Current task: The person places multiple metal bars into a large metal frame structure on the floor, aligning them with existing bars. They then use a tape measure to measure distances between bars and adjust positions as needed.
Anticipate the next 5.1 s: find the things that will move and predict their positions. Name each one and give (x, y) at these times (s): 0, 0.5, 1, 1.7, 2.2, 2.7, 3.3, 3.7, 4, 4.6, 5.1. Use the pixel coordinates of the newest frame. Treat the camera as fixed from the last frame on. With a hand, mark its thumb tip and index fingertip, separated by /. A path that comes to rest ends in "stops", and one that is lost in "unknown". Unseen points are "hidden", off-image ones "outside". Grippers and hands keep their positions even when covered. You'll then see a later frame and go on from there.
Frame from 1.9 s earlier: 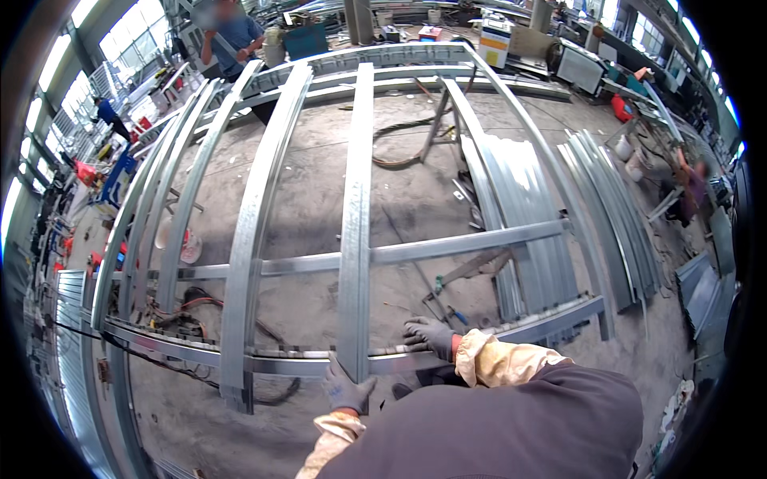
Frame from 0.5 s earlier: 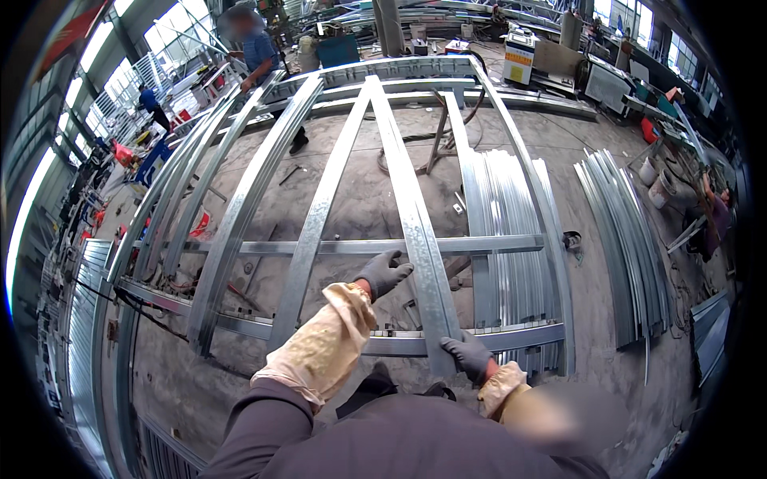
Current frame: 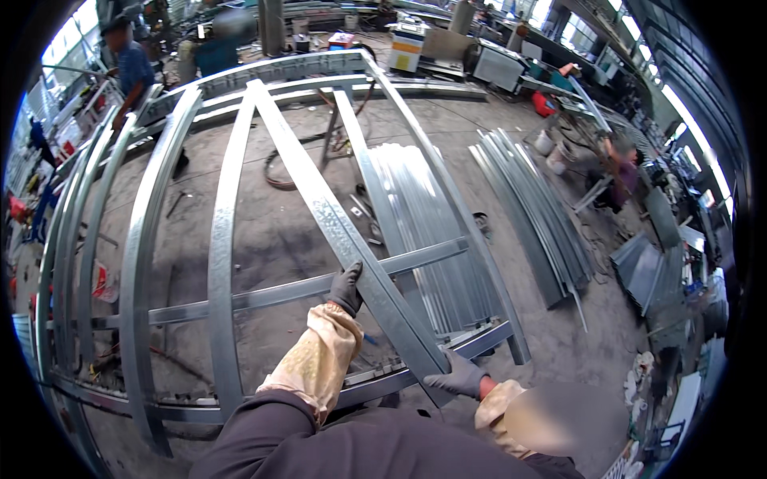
galvanized metal bar: (330, 216) (341, 201) (371, 181) (374, 177) (387, 217) (411, 256) (416, 249) (387, 171) stops
left hand: (358, 261)/(360, 257) (376, 282)/(374, 276) (394, 229)/(390, 226) (400, 237)/(399, 236) (377, 271)/(376, 264) (372, 393)/(358, 360) (375, 394)/(362, 363) (317, 371)/(294, 337) unknown
right hand: (424, 381)/(432, 354) (404, 400)/(435, 369) (406, 350)/(436, 326) (414, 353)/(448, 325) (418, 340)/(450, 312) (432, 331)/(454, 306) (431, 326)/(455, 305) (459, 288)/(469, 255) unknown

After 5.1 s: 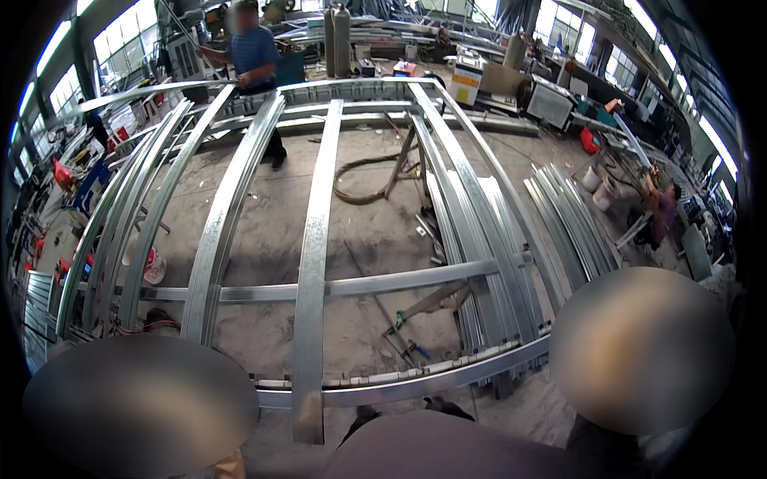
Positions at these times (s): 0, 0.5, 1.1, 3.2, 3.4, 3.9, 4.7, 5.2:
galvanized metal bar: (319, 210) (319, 210) (342, 189) (427, 187) (427, 180) (439, 218) (438, 196) (426, 170)
galvanized metal bar: (228, 198) (228, 198) (228, 198) (228, 198) (228, 198) (228, 198) (228, 198) (210, 209)
left hand: (255, 382)/(240, 327) (304, 422)/(301, 420) (337, 428)/(322, 420) (420, 379)/(409, 363) (423, 379)/(413, 366) (421, 380)/(414, 367) (417, 377)/(408, 360) (211, 406)/(174, 385)
right hand: (688, 314)/(712, 248) (344, 332)/(345, 327) (318, 319)/(314, 319) (444, 265)/(453, 258) (445, 264)/(455, 257) (451, 266)/(457, 258) (453, 265)/(470, 250) (261, 320)/(268, 314)

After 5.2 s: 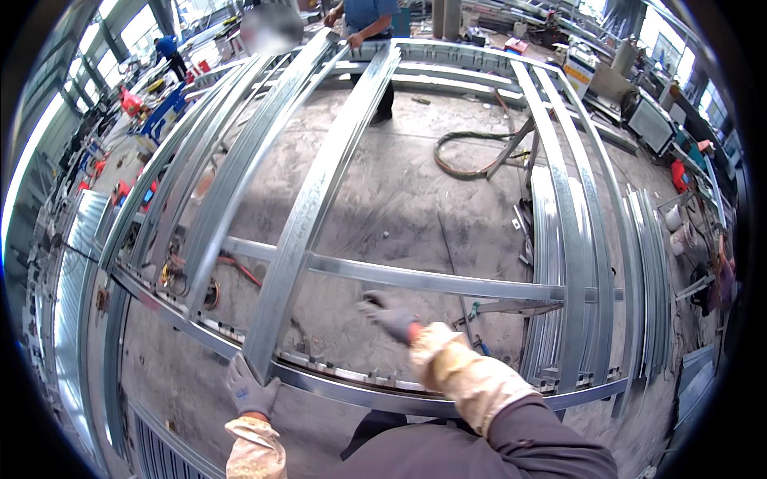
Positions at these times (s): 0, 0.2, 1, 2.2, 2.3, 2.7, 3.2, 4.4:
galvanized metal bar: (321, 168) (319, 167) (451, 154) (504, 164) (505, 165) (507, 172) (514, 214) (523, 187)
left hand: (273, 383)/(237, 357) (273, 387)/(241, 360) (420, 388)/(397, 362) (494, 389)/(469, 368) (497, 388)/(471, 367) (490, 397)/(470, 377) (501, 405)/(493, 376) (284, 401)/(250, 379)
right hand: (360, 306)/(366, 297) (283, 287)/(287, 290) (433, 259)/(431, 261) (490, 276)/(486, 276) (491, 277)/(486, 278) (499, 281)/(492, 282) (516, 276)/(511, 286) (424, 294)/(431, 280)

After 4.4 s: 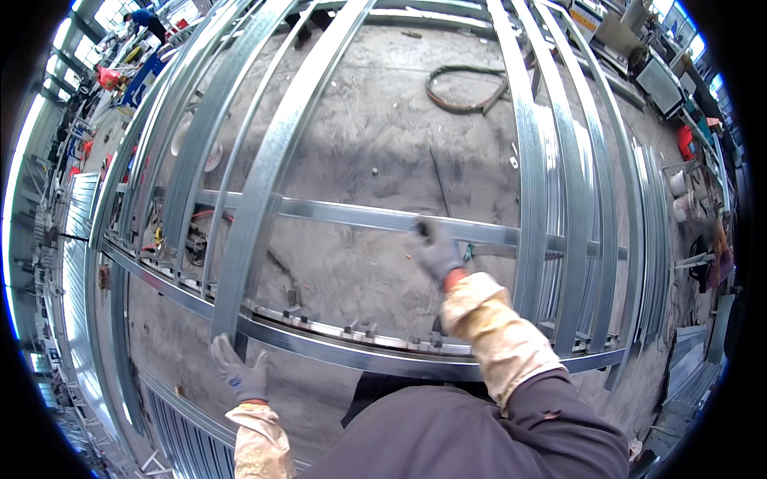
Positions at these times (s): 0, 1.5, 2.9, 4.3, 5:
galvanized metal bar: (276, 138) (466, 95) (468, 116) stops
galvanized metal bar: hidden (310, 82) (269, 168) (412, 104) (406, 117)
left hand: (264, 357)/(228, 337) (449, 346)/(420, 323) (251, 355)/(213, 334) (402, 345)/(365, 318) (399, 353)/(372, 321)
right hand: (409, 237)/(418, 221) (442, 209)/(443, 212) (357, 226)/(366, 216) (398, 198)/(401, 202) (404, 203)/(408, 210)

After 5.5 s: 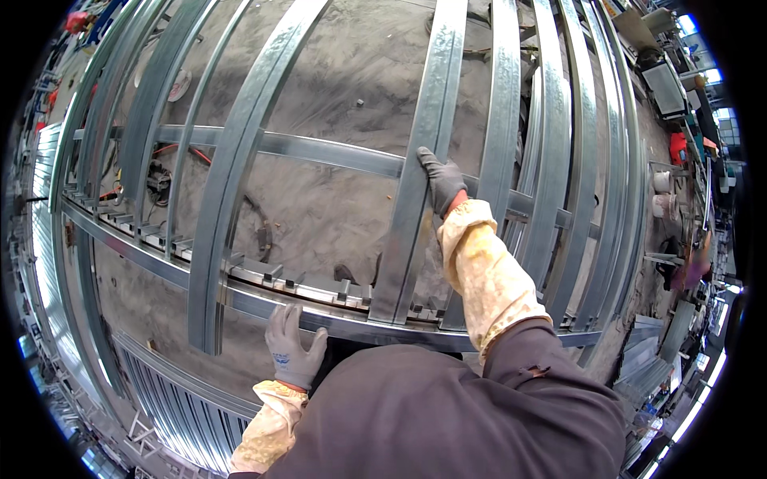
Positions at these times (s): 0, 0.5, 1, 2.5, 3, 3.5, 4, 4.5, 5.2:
galvanized metal bar: (439, 84) (459, 28) stops
galvanized metal bar: (249, 105) (274, 88) (298, 32) (388, 72) (392, 14) stops
galvanized metal bar: hidden hidden (204, 67) (204, 67) (218, 46) outside outside outside (263, 4)
left hand: (322, 334)/(297, 308) (230, 327)/(190, 301) (237, 334)/(198, 302) (236, 315)/(216, 288) (218, 325)/(208, 317) (222, 303)/(213, 292) (252, 274)/(241, 272) (256, 278)/(244, 273) (263, 279)/(252, 271)
right hand: (423, 150)/(423, 156) (268, 177)/(286, 163) (248, 163)/(255, 160) (365, 115)/(369, 124) (253, 158)/(269, 151) (259, 124)/(269, 121) (288, 97)/(298, 96) stops

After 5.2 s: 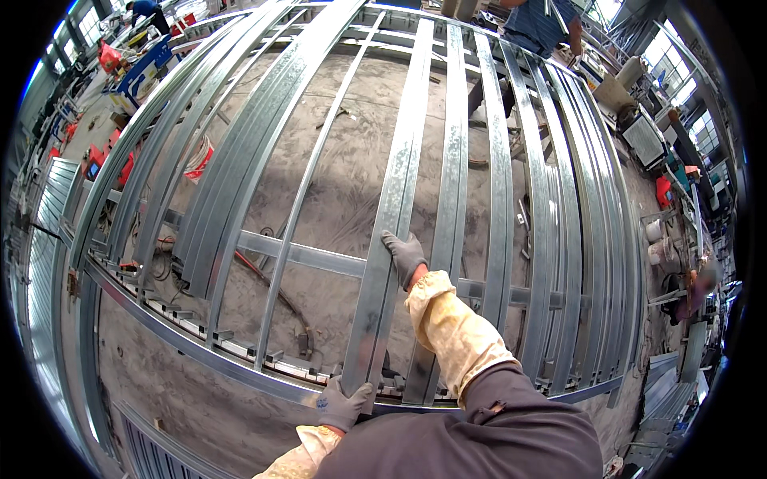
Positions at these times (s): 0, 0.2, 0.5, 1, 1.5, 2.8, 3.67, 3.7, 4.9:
galvanized metal bar: (403, 156) (404, 157) (402, 153) (400, 157) (394, 180) (343, 158) (307, 126) stops
galvanized metal bar: hidden hidden hidden hidden hidden (237, 178) (247, 123) (250, 121) hidden
left hand: (371, 387)/(350, 381) (370, 387)/(349, 381) (370, 382)/(349, 375) (370, 383)/(353, 375) (368, 381)/(347, 373) (206, 308)/(189, 296) (186, 294)/(184, 300) (190, 295)/(189, 300) (295, 367)/(290, 359)
right hand: (385, 233)/(388, 232) (383, 232)/(387, 231) (383, 226)/(386, 226) (386, 227)/(390, 227) (383, 248)/(384, 246) (359, 281)/(384, 259) (226, 192)/(231, 193) (229, 192)/(234, 192) (315, 258)/(320, 260)

